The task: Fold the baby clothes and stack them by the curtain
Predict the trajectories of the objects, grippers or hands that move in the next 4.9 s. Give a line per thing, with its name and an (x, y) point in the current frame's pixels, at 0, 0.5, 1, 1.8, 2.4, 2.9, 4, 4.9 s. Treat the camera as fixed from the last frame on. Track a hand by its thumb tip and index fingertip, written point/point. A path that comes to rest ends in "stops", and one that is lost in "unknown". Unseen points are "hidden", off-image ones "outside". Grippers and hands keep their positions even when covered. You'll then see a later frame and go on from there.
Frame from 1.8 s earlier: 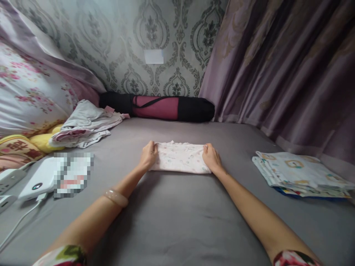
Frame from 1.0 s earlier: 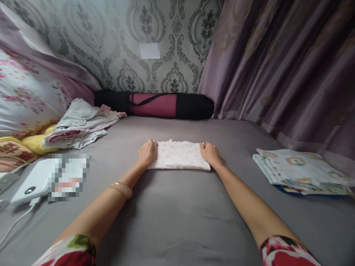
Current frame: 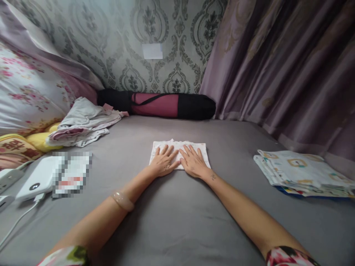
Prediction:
left hand: (180, 162)/(179, 151) (173, 165)/(171, 149) (166, 154)/(166, 146) (175, 151)/(176, 145) (172, 151)/(170, 144) (177, 153)/(175, 146) (169, 150)/(165, 143) (161, 154)/(161, 147)
right hand: (181, 160)/(180, 150) (188, 154)/(192, 146) (192, 152)/(195, 144) (180, 153)/(181, 144) (174, 153)/(174, 145) (180, 153)/(179, 145) (190, 151)/(193, 143) (193, 152)/(196, 145)

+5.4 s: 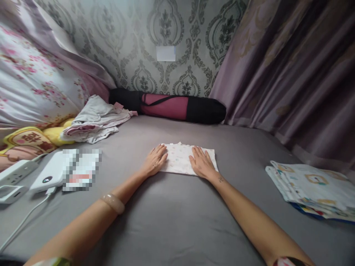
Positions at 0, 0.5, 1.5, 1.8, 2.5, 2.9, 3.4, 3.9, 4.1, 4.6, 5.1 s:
pale pink patterned baby garment: (186, 159) (186, 159) (186, 159) (186, 159) (186, 159) (186, 159) (186, 159) (187, 160) (190, 159) (201, 133) (191, 159)
left hand: (166, 154)/(166, 148) (164, 154)/(165, 147) (161, 151)/(164, 145) (160, 148)/(163, 145) (165, 150)/(165, 146) (176, 156)/(176, 149) (173, 148)/(173, 148) (174, 148)/(175, 143) (175, 146)/(174, 145) (175, 129)/(176, 129) (163, 162)/(171, 166)
right hand: (190, 157)/(193, 148) (180, 154)/(183, 145) (170, 152)/(174, 144) (160, 155)/(164, 146) (186, 153)/(188, 145) (194, 155)/(196, 147) (206, 151)/(203, 150) (207, 151)/(204, 148) (209, 150)/(206, 149) (223, 140)/(217, 137) (216, 172)/(208, 170)

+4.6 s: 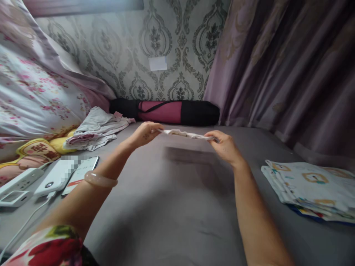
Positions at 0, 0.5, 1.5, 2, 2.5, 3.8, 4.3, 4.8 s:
pale pink patterned baby garment: (186, 134) (181, 161) stops
left hand: (162, 133)/(164, 132) (153, 165)/(162, 168) (181, 159)/(181, 153) (174, 157)/(173, 150) (170, 154)/(169, 148) (157, 152)/(161, 148) (154, 149)/(159, 147) (154, 149)/(159, 146)
right hand: (209, 141)/(203, 138) (206, 173)/(198, 172) (183, 160)/(182, 152) (183, 159)/(184, 151) (190, 156)/(195, 149) (180, 155)/(184, 148) (174, 155)/(178, 149) (166, 154)/(170, 148)

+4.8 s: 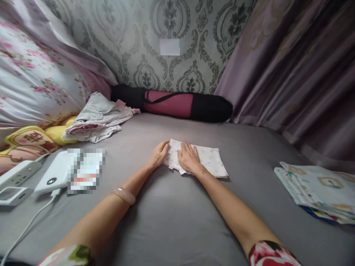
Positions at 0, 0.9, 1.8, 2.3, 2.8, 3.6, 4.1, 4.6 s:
pale pink patterned baby garment: (194, 159) (194, 159) (190, 159) (190, 160) (269, 168) outside (338, 187) (327, 187)
left hand: (167, 145)/(171, 142) (167, 147)/(168, 144) (172, 151)/(168, 154) unknown
right hand: (179, 151)/(182, 144) (183, 146)/(182, 141) (216, 160)/(216, 164) (220, 163)/(218, 162) (317, 176)/(305, 169) outside outside outside

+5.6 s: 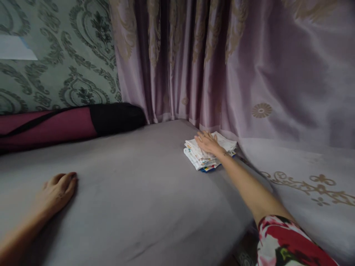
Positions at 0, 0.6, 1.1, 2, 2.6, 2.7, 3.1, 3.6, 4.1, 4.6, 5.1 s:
white long-sleeved baby top: outside outside outside outside outside outside outside outside (8, 163) (75, 148) (102, 134)
left hand: (75, 178)/(78, 175) (76, 177)/(77, 173) (74, 177)/(79, 173) (39, 188)/(48, 184) outside outside outside outside outside (15, 111)/(23, 93) outside
right hand: (196, 137)/(198, 134) (194, 147)/(193, 142) unknown

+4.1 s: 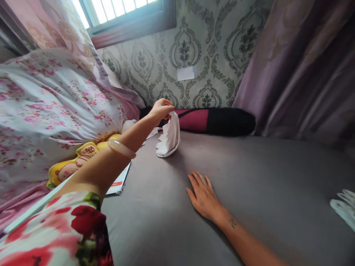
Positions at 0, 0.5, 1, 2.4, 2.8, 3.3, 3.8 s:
white long-sleeved baby top: (169, 136) (202, 142) (225, 138) (214, 192) (220, 181) (236, 185) (242, 189)
left hand: (174, 110)/(173, 106) (217, 114)/(219, 103) (217, 115)/(216, 95) (200, 156)/(202, 153) (199, 149)/(197, 146) (212, 169)/(218, 158) (218, 164)/(221, 165)
right hand: (189, 189)/(189, 176) (197, 175)/(196, 160) (205, 165)/(218, 157) (211, 175)/(213, 168) (229, 156)/(231, 151) (260, 157)/(253, 157) (289, 164)/(277, 164)

